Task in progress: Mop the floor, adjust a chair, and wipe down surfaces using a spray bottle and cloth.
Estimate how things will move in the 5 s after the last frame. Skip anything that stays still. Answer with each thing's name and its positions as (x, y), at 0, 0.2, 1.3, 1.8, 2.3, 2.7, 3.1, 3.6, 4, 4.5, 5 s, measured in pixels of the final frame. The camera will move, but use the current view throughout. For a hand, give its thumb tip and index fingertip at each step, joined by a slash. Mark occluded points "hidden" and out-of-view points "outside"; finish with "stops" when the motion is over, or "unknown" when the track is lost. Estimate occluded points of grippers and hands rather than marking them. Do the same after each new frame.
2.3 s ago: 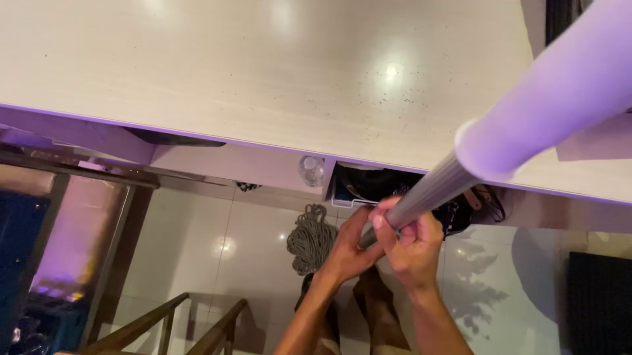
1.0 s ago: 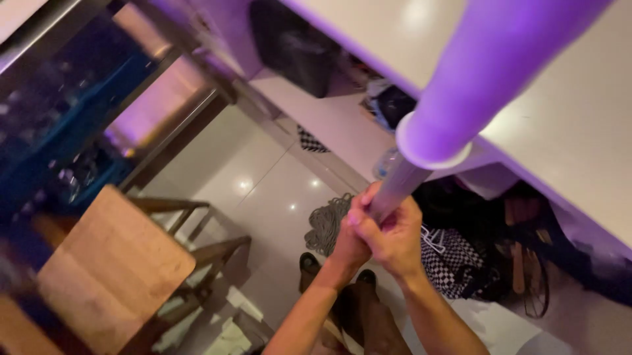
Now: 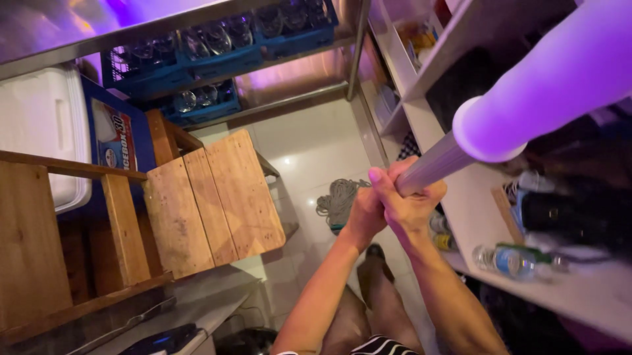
string mop with long gray handle: (403, 185) (403, 159) (375, 62) (371, 62) (371, 67) (370, 78) (360, 70) stops
left hand: (402, 194)/(400, 171) (394, 156)/(388, 133) (366, 12)/outside (344, 1)/outside outside outside (340, 5)/outside (265, 74)/(232, 70) (198, 141)/(166, 148) (139, 202)/(105, 217) (115, 218)/(87, 240)
right hand: (376, 171)/(391, 184) (373, 116)/(389, 126) outside outside outside outside outside (266, 72)/(268, 31) (207, 136)/(194, 100) (144, 193)/(122, 160) (123, 198)/(95, 173)

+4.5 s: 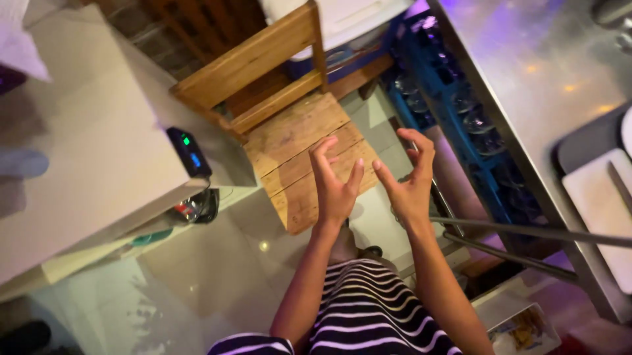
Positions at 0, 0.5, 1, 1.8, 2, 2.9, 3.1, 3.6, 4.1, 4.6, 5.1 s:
light wooden chair: (301, 148) (301, 148) (301, 148) (301, 148) (301, 148) (307, 154) (311, 155) (317, 156) (320, 166) (307, 175) (286, 195)
left hand: (362, 162)/(334, 138) (335, 145)/(303, 132) (337, 127)/(306, 126) (285, 167)/(261, 165) (273, 174)/(248, 171) (279, 194)/(258, 195) (281, 190)/(261, 196) (283, 190)/(277, 196) (285, 201)/(277, 207) (281, 219)/(275, 227) (285, 255)/(281, 264)
right hand: (374, 163)/(404, 132) (355, 140)/(372, 105) (361, 109)/(364, 74) (325, 131)/(328, 103) (315, 135)/(319, 110) (345, 144)/(349, 124) (344, 143)/(354, 124) (350, 137)/(353, 135) (350, 146)/(356, 137) (333, 147)/(336, 137) (301, 160)/(297, 148)

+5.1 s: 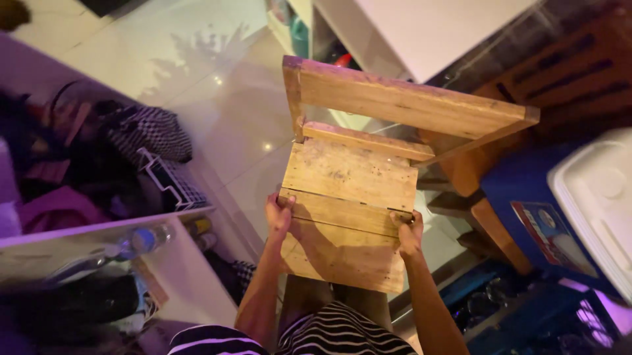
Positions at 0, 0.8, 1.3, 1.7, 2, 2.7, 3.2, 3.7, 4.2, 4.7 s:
light wooden chair: (348, 192) (305, 195) (273, 174) (241, 144) (224, 124) (192, 68) (173, 51) (159, 39) (149, 26) (146, 13)
left hand: (293, 197)/(283, 193) (250, 219)/(240, 218) (218, 205)/(207, 205) (189, 177)/(180, 179) (177, 163)/(167, 166) (161, 115)/(160, 122) (162, 102)/(161, 108) (169, 97)/(167, 102) (167, 73)/(165, 84) (166, 50)/(166, 55)
right hand: (392, 214)/(405, 209) (353, 197)/(362, 189) (319, 168)/(327, 159) (284, 133)/(294, 123) (266, 104)/(271, 97) (226, 34)/(229, 28) outside outside outside outside

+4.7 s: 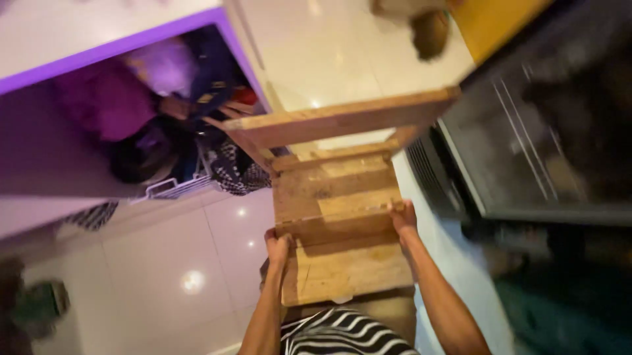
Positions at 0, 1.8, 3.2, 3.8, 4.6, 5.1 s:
light wooden chair: (339, 212) (368, 145) outside stops
left hand: (289, 235)/(287, 230) (336, 184)/(314, 176) (335, 218)/(334, 203) (425, 284)/(434, 269) outside outside
right hand: (387, 205)/(396, 201) (412, 139)/(424, 129) (383, 222)/(398, 216) (456, 307)/(479, 307) outside outside

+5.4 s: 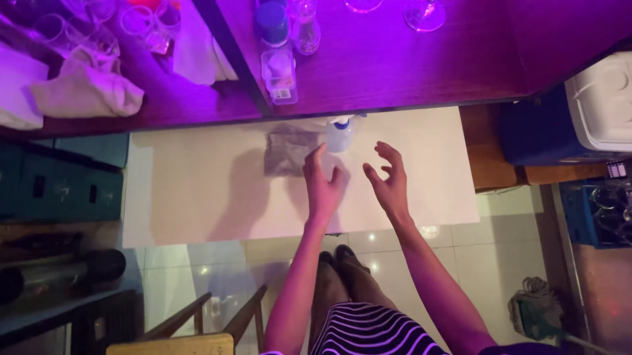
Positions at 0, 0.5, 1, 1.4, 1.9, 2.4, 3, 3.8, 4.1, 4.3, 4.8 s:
spray bottle with blue and white trigger: (339, 133) (341, 127) (345, 129) (352, 159) (423, 206) outside outside outside hidden hidden hidden
left hand: (338, 170)/(323, 145) (346, 142)/(322, 115) (351, 145)/(329, 119) (357, 174)/(335, 147) (419, 228)/(407, 188) outside/(599, 321) outside outside outside unknown
right hand: (366, 166)/(380, 144) (357, 138)/(374, 117) (350, 145)/(365, 120) (354, 177)/(371, 151) (411, 227)/(442, 209) outside outside outside unknown

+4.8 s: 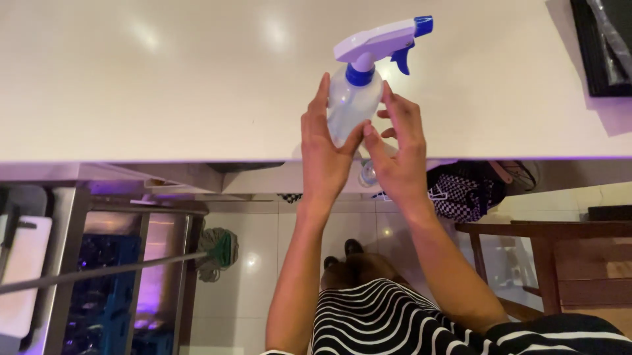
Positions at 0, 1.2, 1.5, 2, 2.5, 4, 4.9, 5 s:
spray bottle with blue and white trigger: (355, 94) (338, 5) hidden hidden hidden hidden hidden hidden
left hand: (365, 130)/(323, 78) (353, 82)/(345, 58) (325, 96)/(319, 79) (262, 119)/(253, 103) (164, 187)/(149, 171) outside outside outside
right hand: (367, 132)/(384, 84) (362, 102)/(360, 63) (339, 104)/(333, 70) (287, 123)/(276, 90) (207, 180)/(186, 150) outside outside outside

